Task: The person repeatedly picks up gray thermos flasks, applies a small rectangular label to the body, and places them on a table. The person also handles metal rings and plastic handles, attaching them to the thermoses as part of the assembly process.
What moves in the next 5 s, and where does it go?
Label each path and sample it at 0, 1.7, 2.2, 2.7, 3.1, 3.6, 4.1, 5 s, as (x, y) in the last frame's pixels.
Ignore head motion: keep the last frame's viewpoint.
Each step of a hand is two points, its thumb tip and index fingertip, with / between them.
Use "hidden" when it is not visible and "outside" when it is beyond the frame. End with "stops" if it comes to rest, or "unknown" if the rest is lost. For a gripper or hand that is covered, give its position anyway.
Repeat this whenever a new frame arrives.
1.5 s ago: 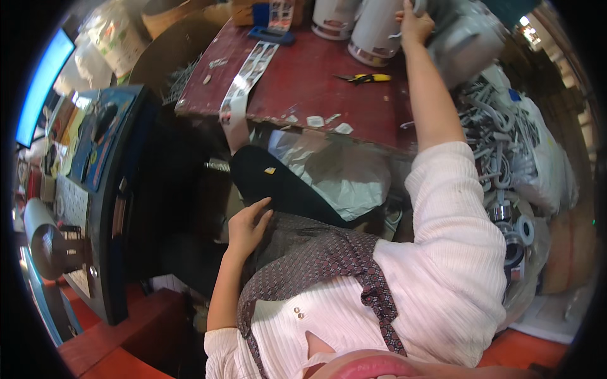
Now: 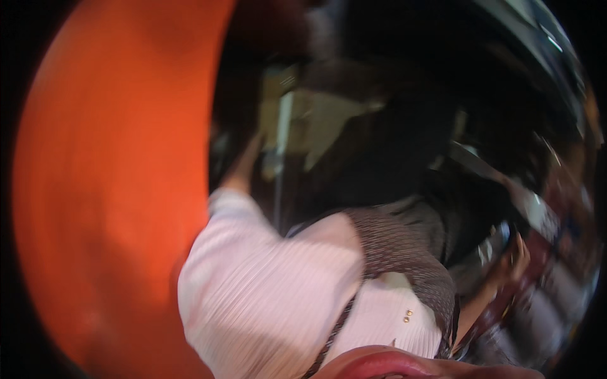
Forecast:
gray thermos flask: hidden (507, 181) (518, 184) (518, 187) (528, 215) (459, 252) (503, 250) (495, 300)
yellow-handled pliers: (512, 301) (512, 301) (512, 301) (512, 301) (512, 301) (512, 301) (516, 291) (504, 335)
small rectangular label: hidden (546, 199) (537, 168) (536, 174) hidden hidden hidden hidden
left hand: (263, 133)/(258, 120) (539, 148)/(531, 143) (543, 152)/(536, 147) (537, 164)/(535, 154) (528, 269)/(555, 258) (419, 338)/(477, 324) (495, 256)/(549, 215) (476, 318)/(548, 293)
right hand: (516, 241)/(518, 237) (552, 201)/(553, 197) (542, 179)/(542, 177) (549, 188)/(556, 194) (558, 266)/(546, 253) (485, 225)/(466, 213) (509, 288)/(514, 285) (499, 334)/(513, 326)

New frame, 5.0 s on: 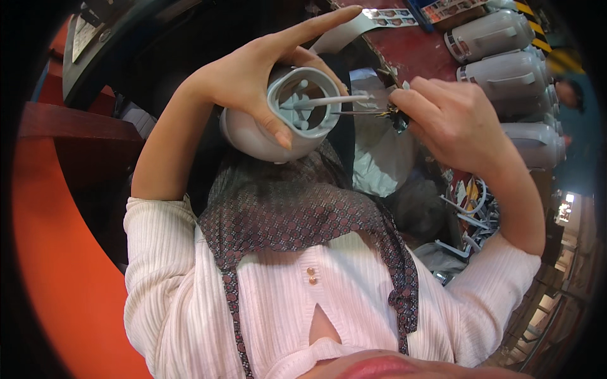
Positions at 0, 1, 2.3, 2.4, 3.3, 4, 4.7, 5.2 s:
gray thermos flask: (275, 116) (296, 125) (260, 76) (290, 80) (292, 78) (301, 86) (251, 79) hidden
yellow-handled pliers: (391, 112) (389, 135) (463, 101) stops
white sealing ring: hidden hidden (362, 129) (357, 114) (310, 79) (317, 89) hidden hidden
left hand: (297, 151)/(358, 21) (339, 162)/(399, 98) (231, 85)/(210, 80) (287, 97)/(256, 90) (325, 124)/(294, 1) (315, 111)/(313, 87) (269, 108)/(237, 86) unknown
right hand: (412, 122)/(395, 94) (391, 139)/(404, 143) (374, 123)/(367, 125) (368, 106)/(360, 111) (311, 107)/(300, 90) (328, 103)/(324, 92) (325, 155)/(316, 88) outside

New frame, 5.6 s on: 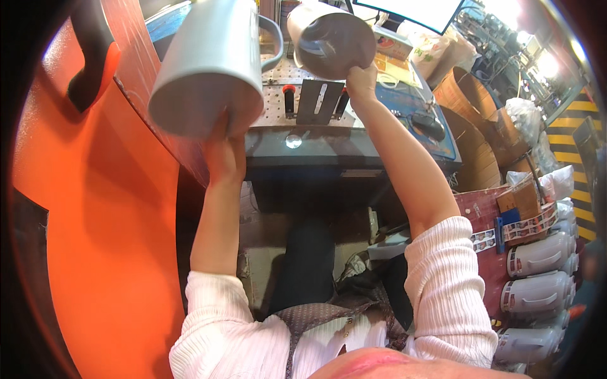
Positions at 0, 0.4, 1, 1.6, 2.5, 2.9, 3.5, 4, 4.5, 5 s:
gray thermos flask: (327, 40) (309, 64) (348, 40) stops
gray thermos flask: (211, 66) (221, 147) (356, 248) (372, 235) (418, 257) (439, 245) (385, 229) (401, 258) (430, 299) (427, 271)
chrome and gray base ring: hidden hidden hidden outside (427, 269) (433, 253) (414, 291) hidden hidden hidden
gray U-shaped plastic handle: hidden hidden hidden hidden hidden hidden hidden outside (488, 291) (443, 242)
left hand: (215, 118)/(220, 102) (233, 214)/(220, 197) (361, 179)/(368, 172) (378, 161)/(386, 163) (316, 185)/(328, 181) (352, 161)/(362, 151) (394, 157)/(388, 149) (404, 232)/(397, 215) (411, 293)/(396, 283) (394, 305)/(386, 276)
right hand: (350, 65)/(352, 47) (355, 79)/(355, 49) (412, 330)/(420, 322) outside (435, 294)/(479, 280) (463, 281)/(473, 266) (487, 331)/(486, 338) (455, 373)/(448, 377) (506, 293)/(485, 296) (438, 241)/(414, 247)

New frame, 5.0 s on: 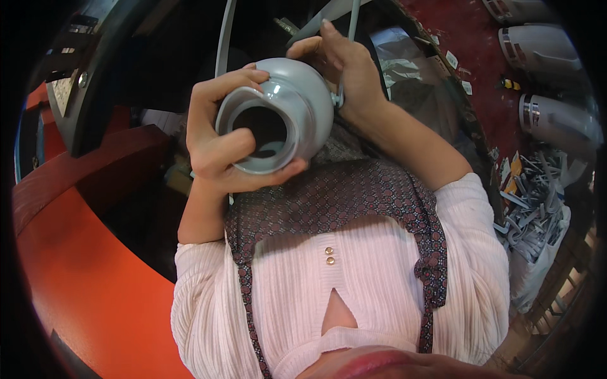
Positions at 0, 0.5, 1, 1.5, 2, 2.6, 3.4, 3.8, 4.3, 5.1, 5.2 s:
gray thermos flask: (280, 112) (281, 99) (282, 91) (504, 3) (517, 5) (525, 13) stops
gray thermos flask: hidden hidden hidden hidden hidden hidden (156, 93) (284, 73) outside (291, 32) (291, 32)
gray U-shaped plastic handle: (353, 19) outside outside hidden hidden hidden hidden (551, 35) stops
left hand: (308, 173)/(250, 150) (229, 61)/(238, 46) (222, 28)/(218, 15) (251, 102)/(242, 82) (232, 243)/(230, 243) (230, 231)/(226, 232) (137, 192)/(88, 188) outside outside outside outside
right hand: (328, 24)/(295, 57) (315, 21)/(311, 8) (383, 43)/(349, 4) unknown

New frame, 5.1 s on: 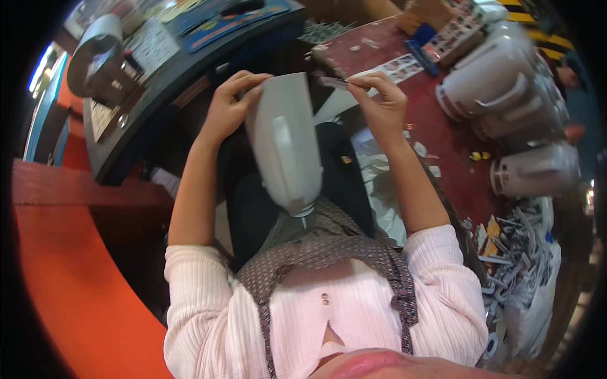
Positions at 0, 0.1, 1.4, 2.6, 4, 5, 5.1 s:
gray thermos flask: (285, 144) (285, 145) (301, 147) (342, 203) (331, 218) (278, 155) (292, 173)
yellow-handled pliers: (479, 155) (479, 155) (479, 155) (450, 162) (389, 269) (474, 163) (474, 163)
small rectangular label: (334, 83) (322, 87) (297, 105) hidden hidden hidden hidden
left hand: (261, 88)/(268, 81) (262, 87)/(270, 78) (270, 109)/(283, 99) (352, 236)/(368, 122) (361, 261)/(367, 258) (253, 169)/(215, 172) (280, 180)/(247, 181)
right hand: (353, 88)/(354, 81) (339, 90)/(339, 83) (305, 98)/(324, 82) (453, 161)/(445, 161) (360, 255)/(366, 271) (386, 183)/(387, 183) (384, 176)/(385, 177)

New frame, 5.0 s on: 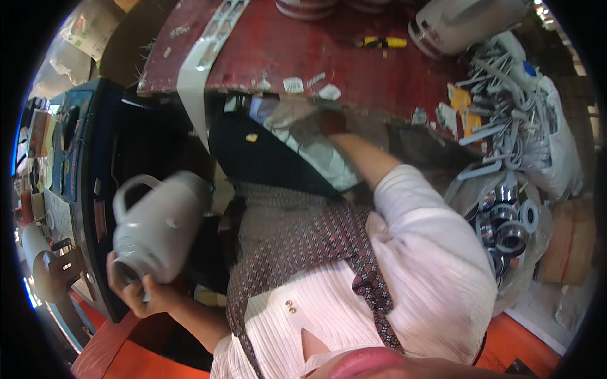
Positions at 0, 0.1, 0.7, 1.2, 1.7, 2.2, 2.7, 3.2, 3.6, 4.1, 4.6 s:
gray thermos flask: (40, 261) (40, 261) (40, 261) (40, 261) (40, 261) (40, 261) (40, 261) (40, 261) (40, 261) (40, 261) (59, 309)
gray thermos flask: (161, 232) (186, 230) (214, 225) (209, 235) (208, 273) (230, 295) (241, 270) (247, 269) (233, 302) (128, 231) hidden
white sealing ring: hidden hidden hidden (282, 154) (295, 147) (225, 296) (264, 243) hidden hidden hidden hidden
left hand: (144, 275)/(141, 282) (177, 249)/(165, 264) (215, 239)/(197, 249) (210, 241)/(188, 253) (226, 280)/(190, 280) (269, 280)/(148, 271) (291, 259)/(218, 232) (298, 256)/(269, 239) (286, 306)/(274, 291) (89, 273)/(88, 254) (69, 305)/(62, 297)
right hand: (321, 119)/(324, 117) (316, 113)/(319, 112) (319, 120)/(320, 115) (271, 144)/(278, 145) (300, 159)/(297, 156) (241, 290)/(221, 314) (292, 245)/(287, 245) (303, 264)/(281, 259) (299, 300)/(251, 316) (156, 152)/(133, 146) (29, 181)/(28, 176)

